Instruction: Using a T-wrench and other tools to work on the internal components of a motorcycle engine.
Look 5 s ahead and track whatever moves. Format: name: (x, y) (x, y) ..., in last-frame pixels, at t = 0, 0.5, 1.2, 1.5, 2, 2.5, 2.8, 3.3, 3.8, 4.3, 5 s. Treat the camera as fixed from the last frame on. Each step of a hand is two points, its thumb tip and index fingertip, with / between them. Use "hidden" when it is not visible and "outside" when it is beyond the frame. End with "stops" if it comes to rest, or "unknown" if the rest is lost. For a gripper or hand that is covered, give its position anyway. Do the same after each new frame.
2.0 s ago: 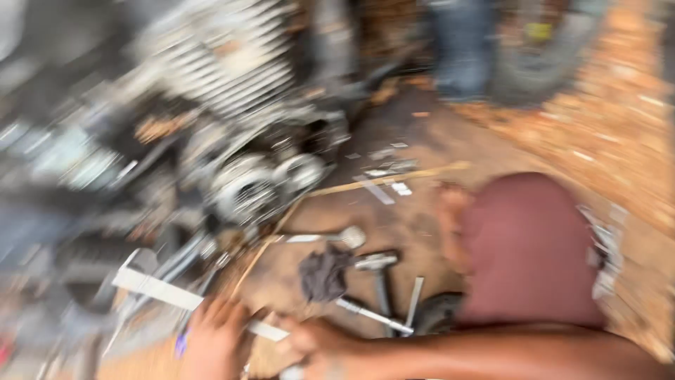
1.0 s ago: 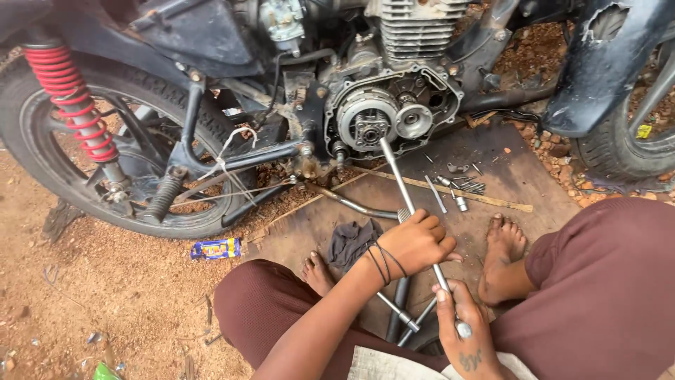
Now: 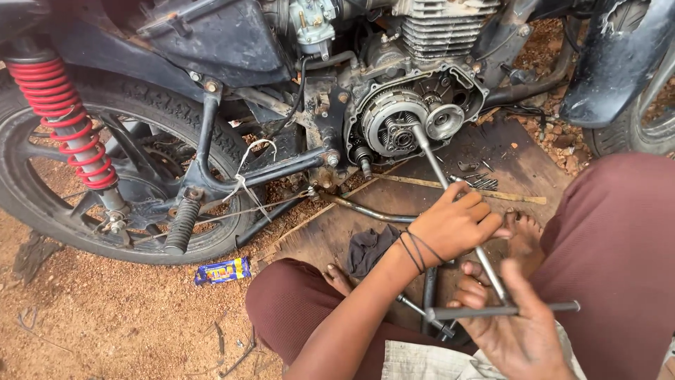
large steel T-handle socket wrench: (471, 234) (471, 235) (483, 236) (480, 236) (489, 228) (482, 233) (483, 227) (505, 230) (505, 227) (505, 231) (479, 269)
left hand: (500, 239)/(485, 227) (482, 218)/(498, 207) (479, 215)/(498, 196) (484, 207)/(493, 193) (477, 209)/(494, 188) (472, 202)/(486, 188) (478, 199)/(491, 188) (565, 258)/(540, 240) (560, 235)/(527, 227) (548, 227)/(518, 222) (506, 260)/(488, 249)
right hand: (497, 275)/(472, 281) (496, 335)/(501, 331) (503, 347)/(510, 348) (485, 360)/(498, 363) (547, 308)/(551, 277) (531, 322)/(548, 291) (540, 301)/(536, 276) (563, 296)/(549, 296) (549, 283)/(571, 297) (575, 295)/(597, 295) (515, 316)/(489, 312)

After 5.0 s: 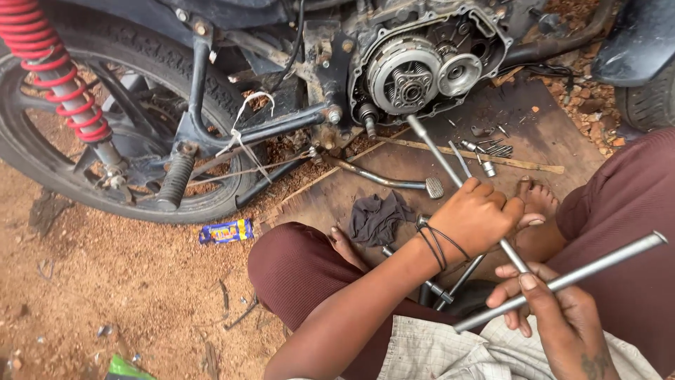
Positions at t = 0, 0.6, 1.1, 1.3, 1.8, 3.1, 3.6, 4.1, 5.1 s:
large steel T-handle socket wrench: (494, 228) (478, 219) (483, 222) (478, 218) (481, 209) (467, 207) (460, 200) (463, 212) (474, 200)
left hand: (525, 219)/(505, 208) (515, 216)/(491, 208) (518, 202)/(491, 196) (512, 195)/(491, 188) (476, 178)/(481, 171) (455, 173)/(462, 161) (457, 170)/(460, 165) (455, 169)/(460, 162) (479, 169)/(494, 153)
right hand: (530, 277)/(501, 273) (509, 280)/(502, 264) (537, 295)/(503, 302) (579, 293)/(605, 276) (521, 294)/(539, 304) (438, 344)/(450, 333) (500, 304)/(518, 315) (532, 294)/(506, 261) (502, 265)/(487, 261)

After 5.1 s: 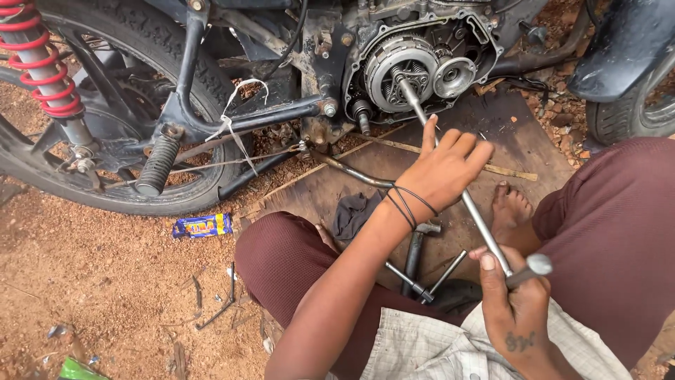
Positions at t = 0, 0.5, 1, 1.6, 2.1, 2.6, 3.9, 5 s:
large steel T-handle socket wrench: (464, 196) (462, 190) (460, 203) (461, 195) (464, 196) (466, 197) (459, 185) (466, 180)
left hand: (469, 168)/(484, 153) (464, 161)/(472, 146) (457, 157)/(474, 135) (510, 185)/(476, 178) (506, 163)/(479, 165) (504, 159)/(475, 161) (497, 148)/(472, 150) (486, 152)/(467, 150)
right hand: (489, 258)/(474, 256) (478, 253)/(480, 240) (483, 240)/(451, 246) (546, 315)/(546, 300) (510, 341)/(511, 338) (532, 286)/(520, 272) (522, 255)/(454, 257) (559, 244)/(556, 210)

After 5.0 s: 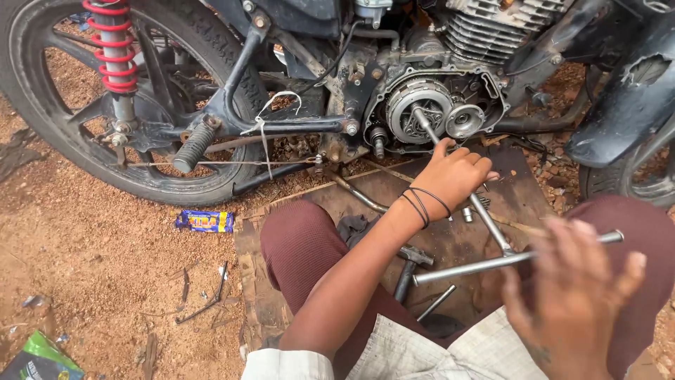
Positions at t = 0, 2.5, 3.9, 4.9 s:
large steel T-handle socket wrench: (475, 201) (484, 233) stops
left hand: (494, 180)/(477, 177) (512, 221)/(510, 211) (488, 209)/(513, 186) (488, 210)/(497, 204)
right hand: (552, 257)/(550, 233) (516, 331)/(516, 322) (480, 333)/(491, 333) (516, 274)/(479, 259)

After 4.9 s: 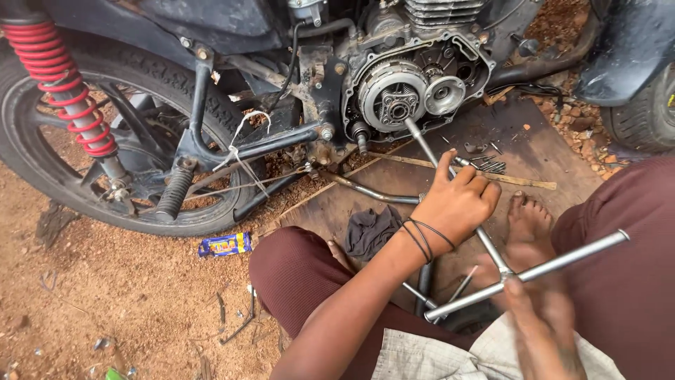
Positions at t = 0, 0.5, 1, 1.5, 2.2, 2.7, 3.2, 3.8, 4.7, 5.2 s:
large steel T-handle socket wrench: (475, 224) (476, 228) (473, 225) (470, 224) (488, 222) (482, 210) (486, 206) (475, 216) (478, 187) (475, 216)
left hand: (480, 200)/(489, 191) (473, 198)/(477, 192) (468, 201)/(475, 191) (465, 209)/(480, 196) (474, 188)/(481, 178) (470, 190)/(479, 171) (480, 201)/(481, 183) (495, 182)/(478, 192) (499, 161)/(478, 167) (494, 204)/(474, 193)
right hand: (515, 275)/(476, 258) (477, 275)/(462, 255) (501, 268)/(487, 253) (495, 271)/(458, 260) (500, 239)/(482, 267) (510, 273)/(552, 214) (522, 241)/(537, 194) (552, 248)/(550, 182) (447, 252)/(440, 219) (498, 276)/(489, 242)

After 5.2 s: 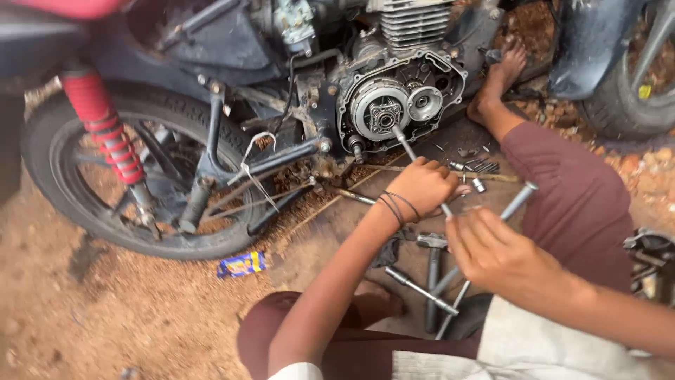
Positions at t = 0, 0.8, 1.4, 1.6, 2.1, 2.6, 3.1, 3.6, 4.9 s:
large steel T-handle socket wrench: (443, 205) (439, 221) (439, 227) (438, 218) (438, 219) (460, 216) (466, 223) (462, 220) (483, 202)
left hand: (463, 193)/(447, 188) (441, 216)/(458, 197) (439, 216)/(452, 206) (440, 213)/(452, 199) (440, 211)/(449, 200) (462, 203)/(467, 196) (467, 207)/(472, 197) (465, 204)/(473, 193) (499, 205)/(474, 188)
right hand: (460, 248)/(448, 221) (508, 268)/(533, 232) (497, 273)/(522, 254) (478, 277)/(518, 258) (493, 267)/(540, 248) (495, 269)/(523, 232) (523, 261)/(533, 249) (483, 259)/(466, 262) (576, 262)/(560, 259)

